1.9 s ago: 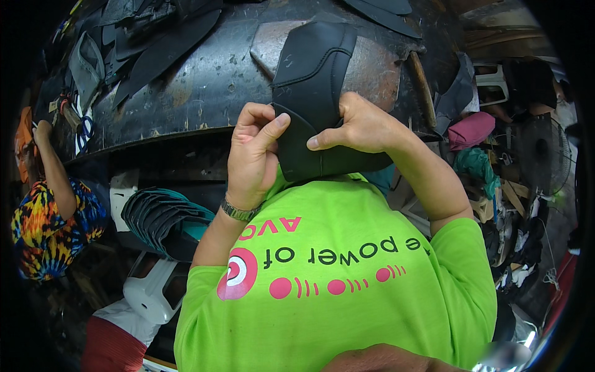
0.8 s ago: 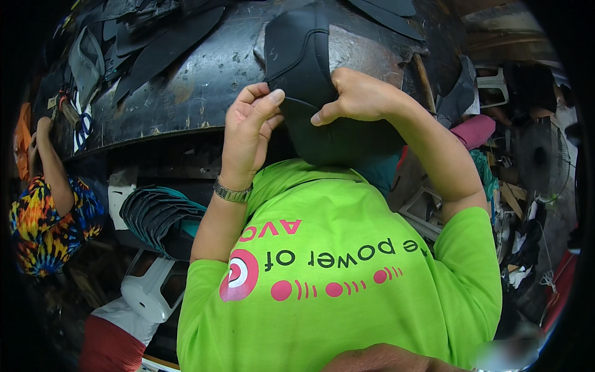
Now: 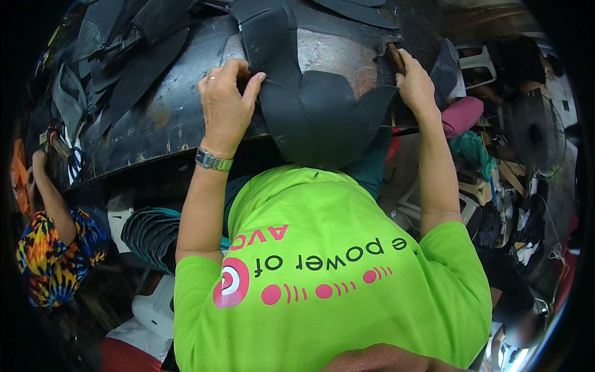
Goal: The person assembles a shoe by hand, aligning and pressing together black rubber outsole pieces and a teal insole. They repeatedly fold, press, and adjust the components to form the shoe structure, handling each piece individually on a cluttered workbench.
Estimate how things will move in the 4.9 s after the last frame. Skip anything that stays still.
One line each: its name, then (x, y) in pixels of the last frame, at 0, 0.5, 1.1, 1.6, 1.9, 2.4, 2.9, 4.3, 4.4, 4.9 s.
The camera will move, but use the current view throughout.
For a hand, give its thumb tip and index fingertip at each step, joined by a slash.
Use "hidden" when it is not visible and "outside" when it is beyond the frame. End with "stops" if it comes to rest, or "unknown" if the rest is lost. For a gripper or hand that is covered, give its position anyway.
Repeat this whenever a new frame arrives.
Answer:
black shoe upper with teal lining: (286, 84) (283, 83) (282, 86) (282, 90) (277, 73) (282, 83) (282, 86) (280, 80) stops
wooden-handled hammer: (400, 65) (345, 82) (326, 115) (322, 90) (317, 86) (286, 72) (296, 86) (334, 117) (334, 113) (345, 81)
left hand: (262, 76)/(249, 73) (260, 77)/(246, 71) (262, 77)/(247, 69) (262, 73)/(242, 61) (255, 63)/(241, 55) (245, 58)/(239, 54) (250, 57)/(241, 53) stops
right hand: (398, 72)/(399, 53) (342, 97)/(337, 81) (328, 130)/(320, 103) (327, 111)/(323, 87) (329, 100)/(320, 74) (295, 84)/(289, 68) (298, 98)/(291, 73) (350, 133)/(343, 111) (344, 130)/(339, 105) (352, 103)/(349, 79)

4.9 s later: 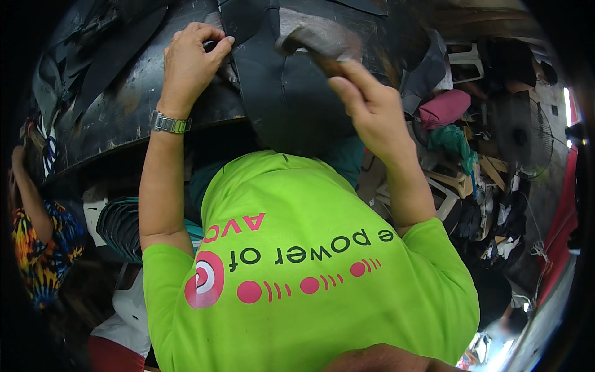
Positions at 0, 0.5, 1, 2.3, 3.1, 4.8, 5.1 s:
black shoe upper with teal lining: (263, 60) (299, 82) (265, 45) (303, 42) (273, 52) (285, 80) (283, 80)
wooden-handled hammer: (327, 61) (379, 24) hidden hidden (378, 40) stops
left hand: (230, 40)/(219, 37) (302, 55)/(301, 24) (350, 195)/(310, 153) (300, 36)/(290, 48) (270, 37)/(276, 37) (303, 97)/(296, 78) (299, 103)/(294, 75)
right hand: (334, 86)/(333, 60) (372, 33)/(377, 25) outside (337, 61)/outside (327, 175)/(324, 153) (311, 113)/(307, 97) (306, 111)/(302, 94)

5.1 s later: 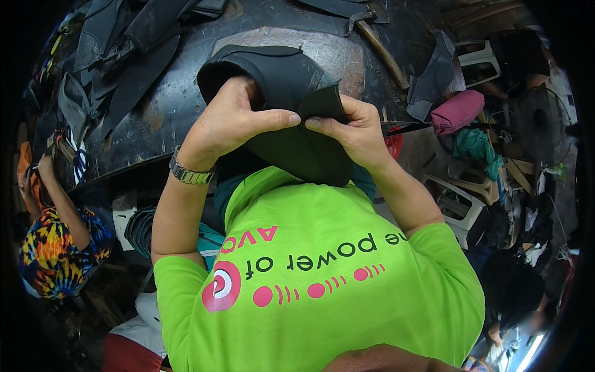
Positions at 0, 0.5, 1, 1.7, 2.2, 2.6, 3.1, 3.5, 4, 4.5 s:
black shoe upper with teal lining: (288, 98) (281, 94) (267, 101) (267, 101) (262, 109) (258, 108) (255, 112) (251, 116) (250, 114) (260, 112)
left hand: (298, 118)/(294, 93) (288, 110)/(289, 95) (284, 126)/(283, 98) (279, 123)/(278, 102) (273, 133)/(276, 106) (268, 123)/(272, 110) (261, 128)/(266, 108) (257, 136)/(262, 112) (260, 128)/(260, 93) (246, 147)/(228, 146)
right hand: (309, 125)/(304, 109) (305, 123)/(298, 111) (295, 129)/(288, 125) (298, 119)/(313, 144) (295, 127)/(304, 143) (292, 112)/(295, 133) (300, 102)/(316, 97) (284, 109)/(285, 87) (269, 96)/(266, 103) (275, 118)/(262, 111)

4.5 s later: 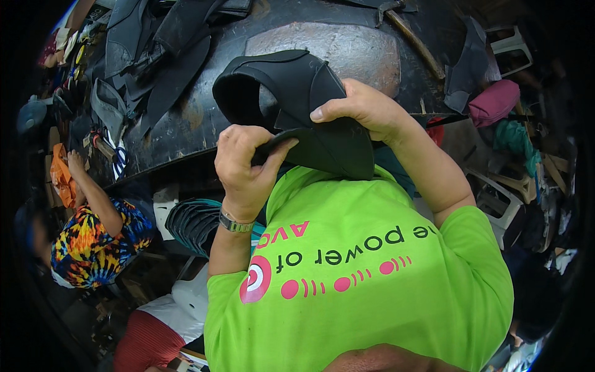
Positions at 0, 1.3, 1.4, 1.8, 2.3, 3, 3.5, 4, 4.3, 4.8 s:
black shoe upper with teal lining: (299, 107) (300, 103) (298, 104) (264, 97) (298, 77) (299, 78) (300, 69) (314, 57) (312, 58) (321, 58)
wooden-handled hammer: (411, 39) (411, 39) (411, 39) (411, 39) (411, 39) (338, 92) (333, 75) (340, 45) (355, 42) (370, 57)
left hand: (288, 142)/(269, 141) (287, 127)/(269, 129) (286, 128)/(266, 127) (281, 150)/(272, 123) (290, 119)/(297, 104) (285, 122)/(298, 103) (238, 98)/(239, 75) (249, 76)/(254, 59) (247, 75)/(253, 59) (255, 71)/(261, 55)
right hand: (315, 113)/(302, 106) (311, 132)/(301, 113) (311, 133)/(299, 115) (338, 141)/(326, 125) (395, 50)/(386, 19) (346, 99)/(326, 71) (336, 90)/(321, 67) (335, 79)/(330, 62) (340, 69)/(336, 54) (369, 72)/(365, 50)

